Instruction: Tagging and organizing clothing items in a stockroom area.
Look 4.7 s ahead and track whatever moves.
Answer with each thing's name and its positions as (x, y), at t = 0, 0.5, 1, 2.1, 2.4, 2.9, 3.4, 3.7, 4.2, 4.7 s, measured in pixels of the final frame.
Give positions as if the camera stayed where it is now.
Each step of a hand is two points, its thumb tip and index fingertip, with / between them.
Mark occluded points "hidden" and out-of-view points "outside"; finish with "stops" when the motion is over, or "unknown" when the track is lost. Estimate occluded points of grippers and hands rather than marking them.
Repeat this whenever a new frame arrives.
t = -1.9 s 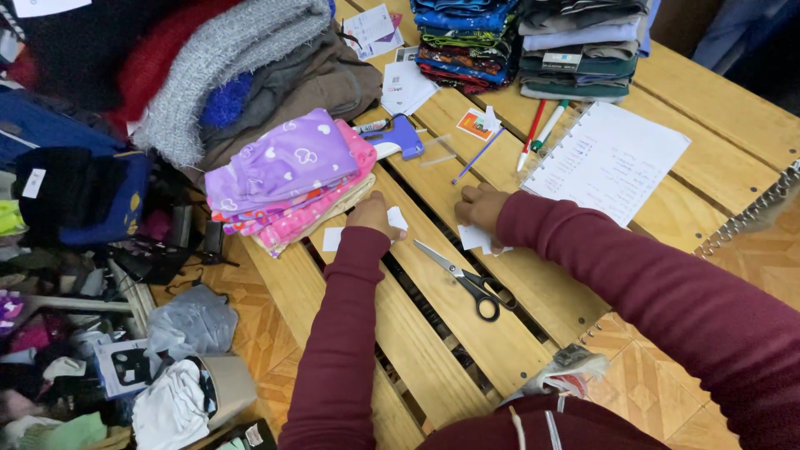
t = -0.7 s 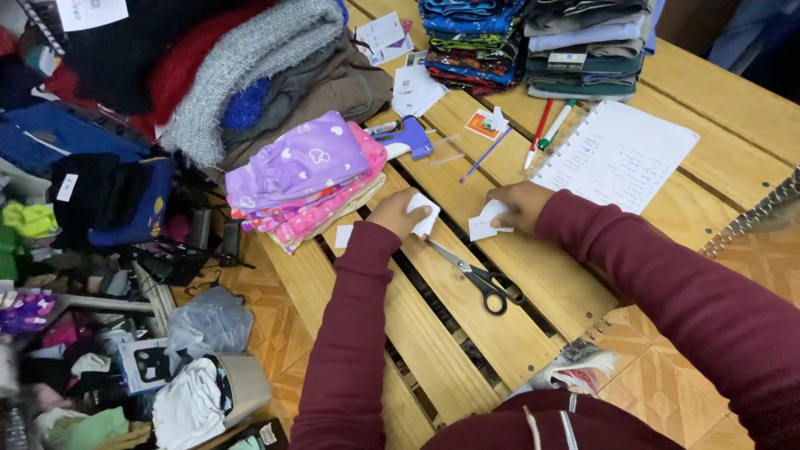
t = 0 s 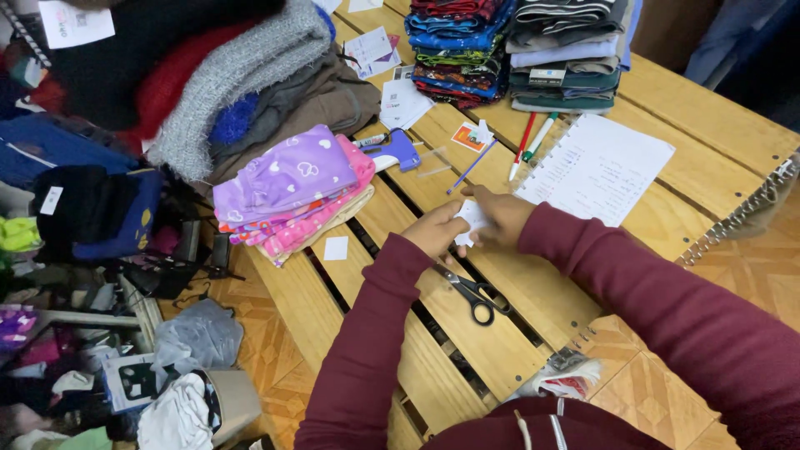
bunch of white paper tags: (470, 222) (448, 184) outside outside outside hidden hidden hidden hidden hidden
stack of gray and plain-colored boxers: (570, 50) (570, 50) (553, 21) outside outside hidden hidden hidden hidden hidden
left hand: (468, 225)/(476, 220) (449, 180)/(455, 177) outside outside outside unknown
right hand: (477, 233)/(464, 195) (579, 127)/(572, 108) (596, 54)/(579, 80) outside outside unknown

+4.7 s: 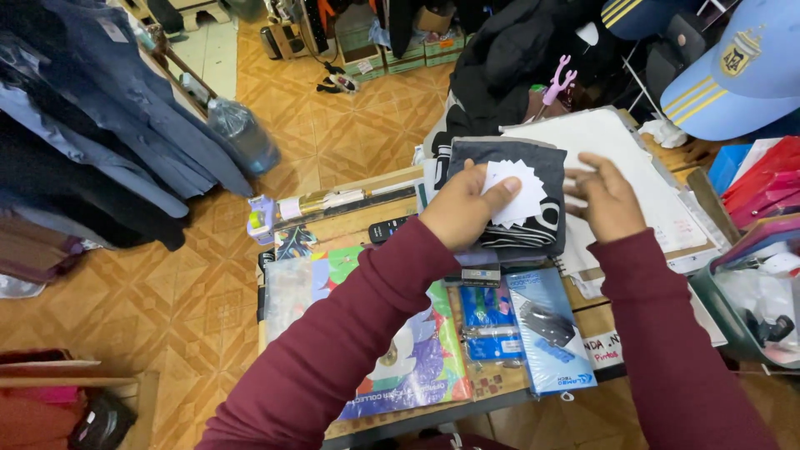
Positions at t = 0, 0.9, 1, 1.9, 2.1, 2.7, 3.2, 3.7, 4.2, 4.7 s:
bunch of white paper tags: (514, 193) (441, 178) (402, 173) (316, 205) stops
stack of gray and plain-colored boxers: (502, 206) (466, 189) stops
left hand: (516, 185)/(526, 189) (446, 166)/(465, 167) (401, 165)/(420, 161) (342, 205)/(320, 193) (322, 213)/(307, 204) (65, 430)/(58, 424) outside outside outside outside
right hand: (585, 180)/(578, 157) (521, 198)/(522, 157) (524, 196)/(532, 154) (545, 224)/(552, 177) (506, 219)/(513, 187) (185, 353)/(169, 336) (33, 377)/(21, 372) outside outside outside

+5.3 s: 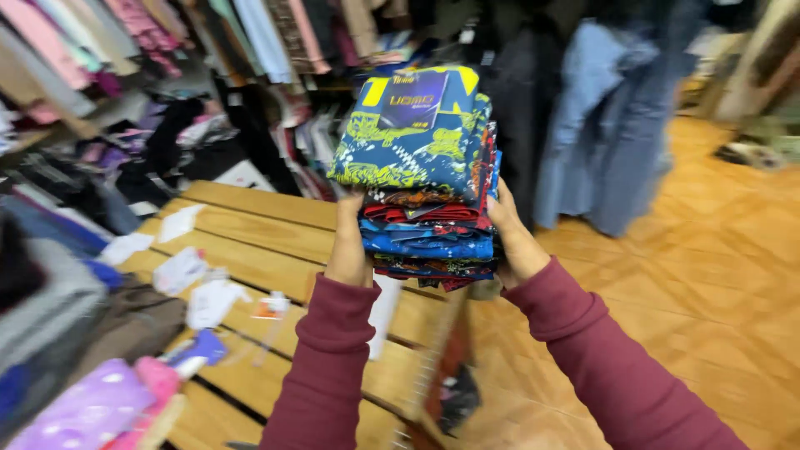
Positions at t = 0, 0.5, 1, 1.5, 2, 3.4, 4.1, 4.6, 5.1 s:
stack of colorful patterned boxers: (422, 181) outside outside outside outside outside stops
navy and yellow patterned boxers: (410, 132) outside outside outside outside outside stops
left hand: (354, 192)/(385, 180) (781, 281)/outside outside outside outside (627, 260)/(612, 264) (641, 248)/(640, 250) (633, 245)/(627, 247) (623, 249)/(607, 252)
right hand: (490, 199)/(477, 166) outside outside outside outside outside outside outside outside

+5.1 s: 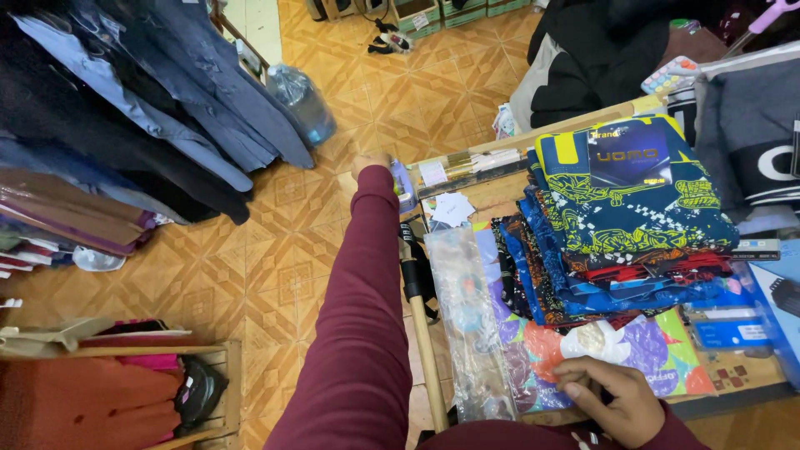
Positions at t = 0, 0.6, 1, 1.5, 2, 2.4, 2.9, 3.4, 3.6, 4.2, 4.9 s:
piece of clear tape: hidden hidden hidden hidden hidden hidden hidden hidden hidden (380, 132) (515, 350)
left hand: (386, 155)/(376, 162) (389, 161)/(364, 157) (388, 155)/(365, 150) (389, 153)/(363, 152) (392, 148)/(374, 147) (394, 147)/(375, 145) (393, 142)/(379, 139) (389, 152)/(372, 152) (384, 151)/(367, 148) (381, 134)/(357, 128) (502, 352)/(483, 328)
right hand: (572, 389)/(562, 371) (568, 388)/(558, 367) (566, 388)/(557, 369) (565, 388)/(556, 368) (566, 386)/(558, 364) (561, 380)/(553, 361) (554, 376)/(546, 359) (551, 383)/(542, 363) (550, 384)/(542, 365) (552, 396)/(542, 372) (523, 359)/(529, 347)

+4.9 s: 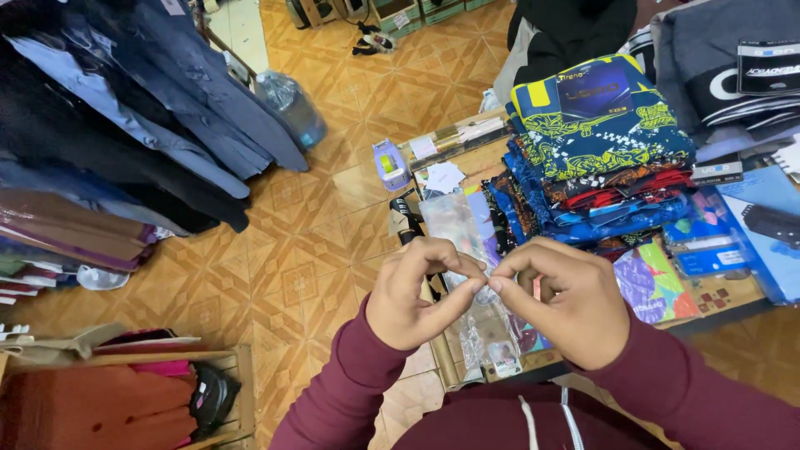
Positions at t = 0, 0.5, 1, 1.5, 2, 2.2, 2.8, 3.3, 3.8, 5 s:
navy and yellow patterned boxers: (600, 117) (600, 117) (600, 117) (600, 117) (600, 117) (600, 117) (600, 117) (600, 117) (600, 117) (538, 143)
white paper price tag: hidden hidden hidden (405, 165) (411, 184) (496, 258) (522, 277) (573, 113) (548, 124) (536, 117)
piece of clear tape: (486, 280) (521, 278) (523, 291) (529, 287) (533, 275) (526, 256) (533, 263) hidden hidden hidden
left hand: (473, 283)/(450, 260) (432, 184)/(407, 151) (426, 184)/(410, 154) (417, 175)/(400, 150) (426, 195)/(412, 163) (478, 244)/(471, 192) (520, 281)/(517, 213) (538, 188)/(491, 133) (548, 211)/(523, 163) (518, 202)/(505, 149)
right hand: (496, 289)/(501, 279) (528, 284)/(532, 279) (530, 297)/(533, 291) (537, 292)/(541, 287) (548, 283)/(549, 275) (540, 266)/(542, 259) (537, 269)/(545, 263) (588, 91)/(590, 89) (549, 112)/(560, 106) (595, 127)/(588, 103)

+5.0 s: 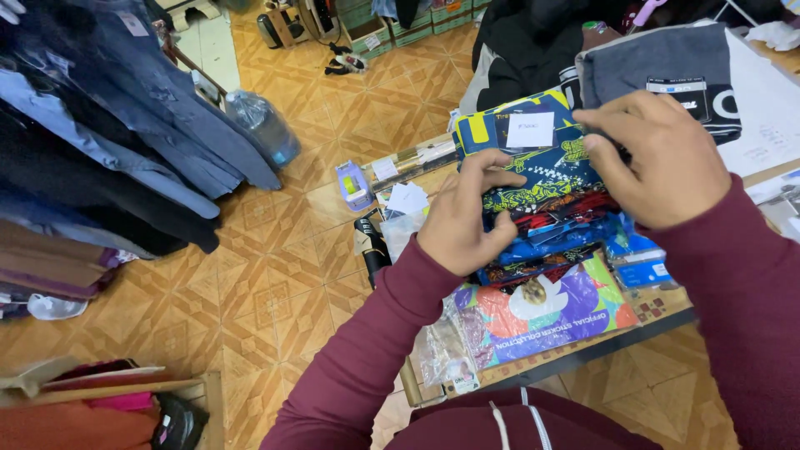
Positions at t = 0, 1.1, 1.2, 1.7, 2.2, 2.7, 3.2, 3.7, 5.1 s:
navy and yellow patterned boxers: (531, 156) (431, 328) (432, 346) (442, 351) (453, 336) stops
white paper price tag: (530, 130) (427, 327) (428, 339) (444, 342) (450, 330) stops
white paper price tag: hidden hidden hidden hidden hidden hidden hidden (401, 183) (537, 149)
left hand: (507, 212)/(499, 159) (420, 351)/(397, 313) (424, 351)/(406, 315) (437, 358)/(425, 317) (434, 362)/(450, 314) (410, 232)/(400, 209) (409, 200)/(392, 181) (402, 195)/(393, 185) (507, 226)/(487, 173)
right hand: (586, 145)/(581, 121) (474, 349)/(480, 306) (473, 364)/(481, 324) (474, 357)/(458, 317) (470, 323)/(463, 304) (499, 332)/(498, 321) (513, 332)/(515, 320) (525, 319)/(525, 310) (552, 133)/(553, 122)

